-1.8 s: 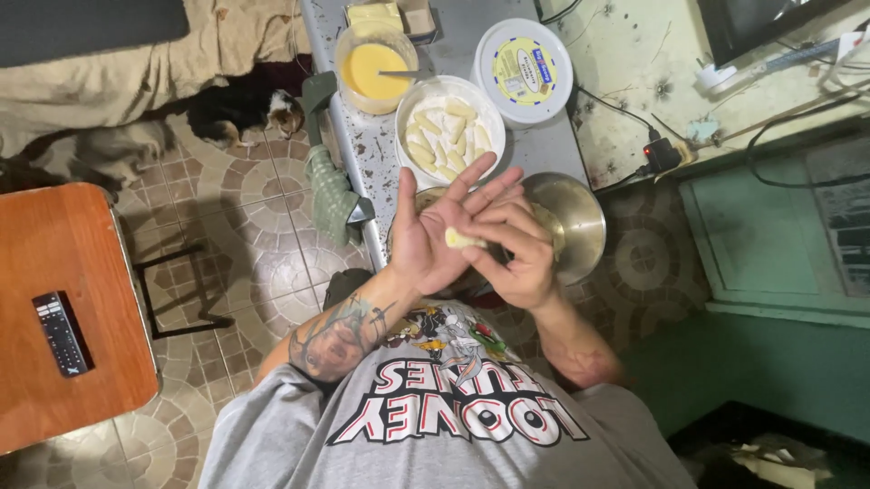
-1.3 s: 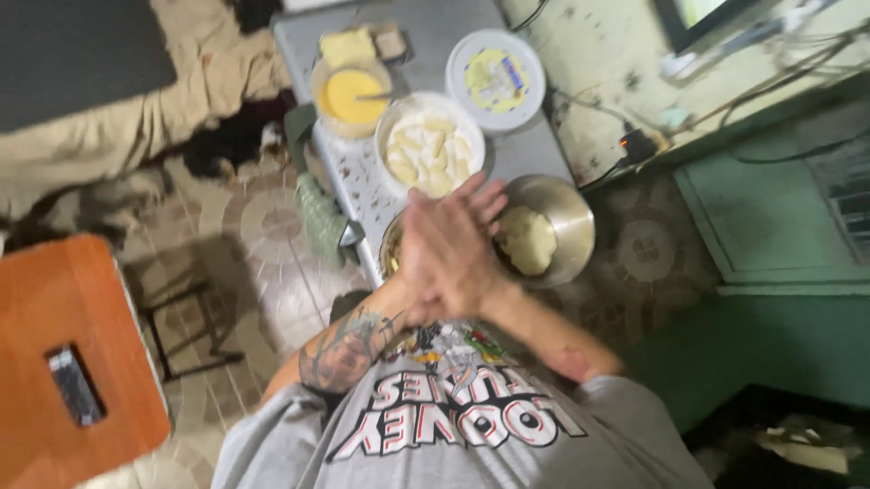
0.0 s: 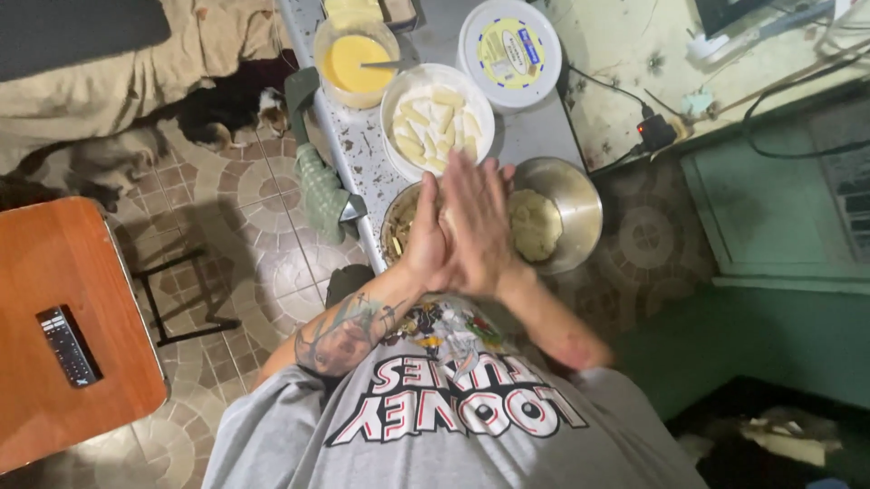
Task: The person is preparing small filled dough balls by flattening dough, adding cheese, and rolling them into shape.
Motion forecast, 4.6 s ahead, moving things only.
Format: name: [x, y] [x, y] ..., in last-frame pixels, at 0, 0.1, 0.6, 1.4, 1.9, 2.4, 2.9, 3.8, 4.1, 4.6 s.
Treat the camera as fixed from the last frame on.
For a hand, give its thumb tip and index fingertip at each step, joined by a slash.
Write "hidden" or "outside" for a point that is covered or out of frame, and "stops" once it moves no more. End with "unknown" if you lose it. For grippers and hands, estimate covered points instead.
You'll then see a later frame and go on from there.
cheese-filled dough roll: hidden hidden [453, 219] [469, 212] [474, 222] [475, 218] [470, 212] [482, 216] [485, 218] [486, 206]
left hand: [422, 169]/[489, 154] [428, 177]/[499, 163] [421, 171]/[502, 158] [456, 213]/[465, 193] [466, 222]/[473, 208] [468, 220]/[474, 208] [471, 214]/[474, 204] [474, 213]/[482, 207] [478, 218]/[482, 208] [479, 207]/[485, 198]
right hand: [424, 288]/[444, 176] [413, 357]/[396, 241] [435, 278]/[448, 166] [458, 227]/[479, 199] [479, 221]/[476, 211] [480, 213]/[473, 204] [480, 210]/[476, 210] [495, 214]/[491, 198] [485, 214]/[487, 212] [496, 215]/[501, 190]

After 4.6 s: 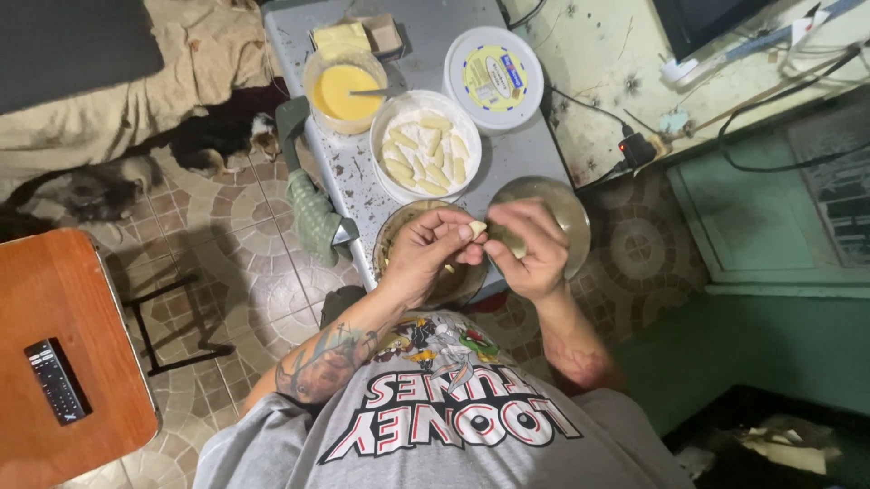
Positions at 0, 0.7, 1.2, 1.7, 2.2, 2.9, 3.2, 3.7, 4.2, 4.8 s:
cheese-filled dough roll: [476, 228] [478, 236] [498, 224] [462, 239] [463, 240] [461, 236] [458, 234] [452, 245] [453, 234] [462, 257]
left hand: [469, 229]/[475, 220] [475, 232]/[481, 227] [471, 257]/[465, 193] [474, 247]/[483, 223] [469, 252]/[468, 210] [460, 241]/[458, 222] [460, 240]/[458, 221] [461, 251]/[452, 216] [450, 236]/[446, 222] [456, 249]/[463, 233]
right hand: [485, 238]/[489, 214] [473, 238]/[473, 222] [507, 227]/[494, 210] [491, 242]/[502, 212] [469, 242]/[476, 234] [466, 239]/[466, 233] [468, 238]/[466, 233] [467, 249]/[468, 231] [471, 243]/[465, 222] [464, 264]/[465, 251]

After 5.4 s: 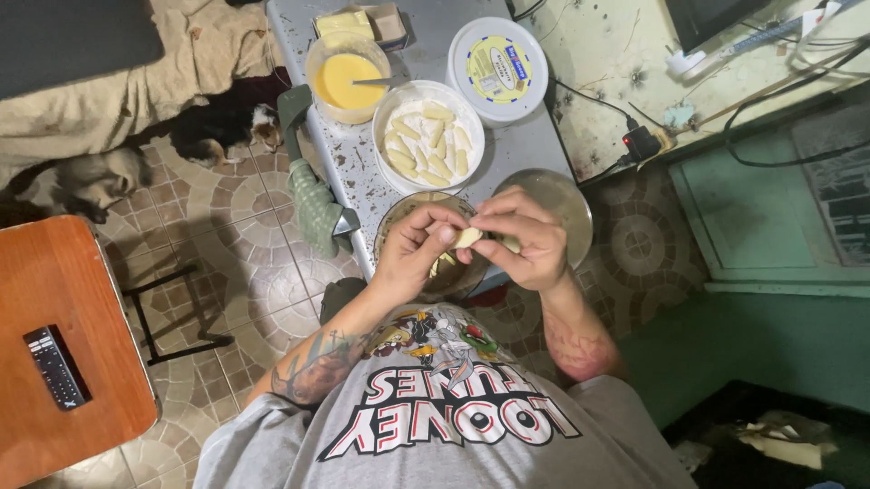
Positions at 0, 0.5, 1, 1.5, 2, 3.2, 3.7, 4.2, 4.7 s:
cheese-filled dough roll: [466, 238] [455, 240] [454, 234] [467, 234] [466, 230] [439, 236] [430, 242] hidden hidden
left hand: [453, 228]/[465, 221] [466, 245]/[467, 225] [460, 234]/[467, 216] [456, 234]/[452, 195] [456, 229]/[449, 186] [408, 190]/[467, 161] [405, 191]/[440, 197] [412, 191]/[451, 206] [417, 190]/[449, 209]
right hand: [476, 242]/[472, 222] [482, 245]/[478, 223] [478, 247]/[482, 211] [476, 238]/[470, 216] [451, 238]/[457, 211] [419, 285]/[430, 180] [426, 281]/[418, 218] [429, 282]/[421, 220] [429, 272]/[427, 218]

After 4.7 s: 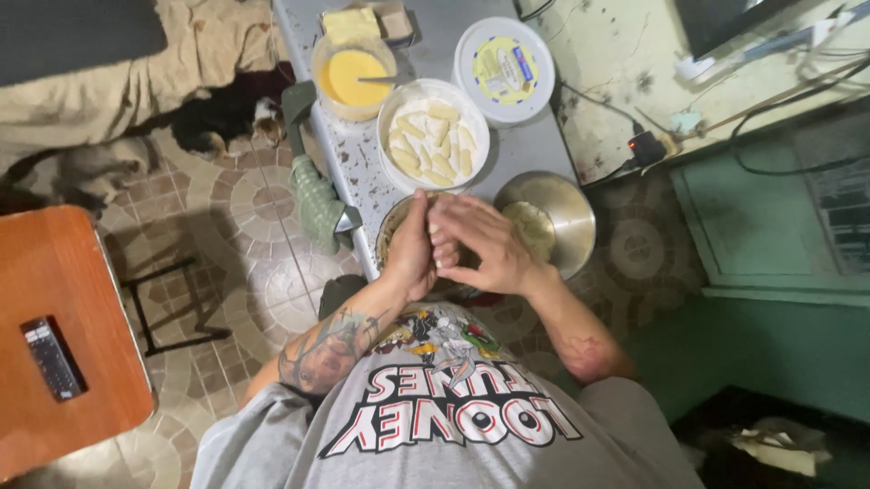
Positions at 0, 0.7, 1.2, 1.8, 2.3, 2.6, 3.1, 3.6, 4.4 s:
cheese-filled dough roll: hidden hidden [447, 248] [439, 240] [410, 170] [392, 126] stops
left hand: [421, 190]/[452, 209] [425, 196]/[467, 195] [428, 200]/[467, 204] [411, 201]/[433, 200] [358, 238]/[371, 265] [350, 239]/[365, 230] [378, 236]/[390, 236] [380, 249]/[384, 256] [456, 255]/[462, 256]
right hand: [432, 273]/[430, 219] [406, 315]/[411, 220] [441, 276]/[443, 217] [449, 249]/[465, 195] [449, 160]/[451, 152] [417, 115]/[425, 104] [571, 256]/[571, 273] [530, 222]/[513, 207] [552, 217]/[542, 208]

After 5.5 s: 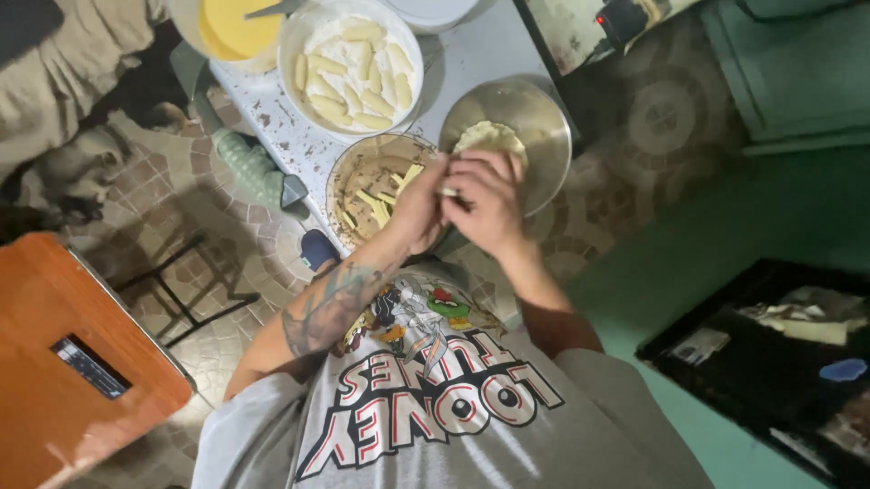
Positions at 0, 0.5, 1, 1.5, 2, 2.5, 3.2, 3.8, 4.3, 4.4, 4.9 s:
small dough lump: [449, 193] hidden hidden hidden hidden [385, 207] [428, 187] [448, 190] hidden hidden hidden
left hand: [447, 156]/[473, 159] [393, 199]/[409, 193] [342, 194]/[363, 209] [355, 193]/[371, 202] [354, 195]/[373, 203] [387, 183]/[404, 176] [416, 161]/[449, 154] [444, 176]/[457, 152] [404, 161]/[416, 179] [395, 165]/[409, 166] [393, 202]/[390, 168]
right hand: [437, 192]/[441, 183] [500, 129]/[482, 120] [505, 139]/[498, 131] [507, 141]/[503, 131] [502, 141]/[497, 132] [518, 132]/[520, 121] [433, 183]/[440, 178] [450, 183]/[452, 173] [524, 148]/[529, 139] [503, 155]/[500, 147] [497, 157]/[497, 155]

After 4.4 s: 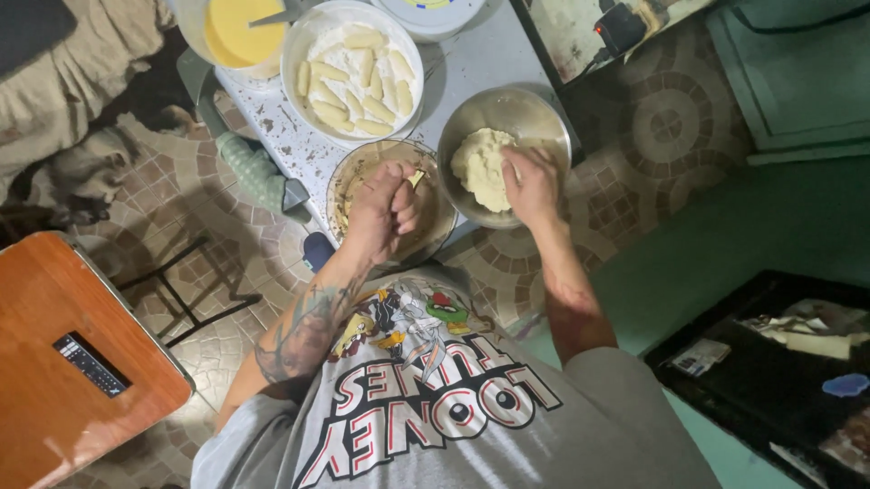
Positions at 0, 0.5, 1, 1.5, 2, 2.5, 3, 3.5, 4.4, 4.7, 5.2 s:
small dough lump: hidden hidden [387, 238] [403, 236] [400, 227] [398, 225] [416, 223] hidden hidden hidden hidden
left hand: [393, 167]/[407, 168] [391, 204]/[389, 171] [357, 217]/[384, 193] [362, 213]/[400, 182] [356, 205]/[402, 175] [354, 202]/[400, 174] [377, 197]/[423, 171] [390, 190]/[437, 164] [418, 198]/[426, 172] [409, 202]/[415, 163] [311, 197]/[367, 204]
right hand: [502, 159]/[499, 151] [496, 161]/[496, 159] [493, 175]/[496, 172] [508, 171]/[509, 169] [496, 174]/[498, 172] [491, 177]/[495, 174] [448, 215]/[442, 212] [401, 225]/[402, 220] [420, 222]/[437, 172] [394, 233]/[389, 179] [322, 276]/[302, 156]

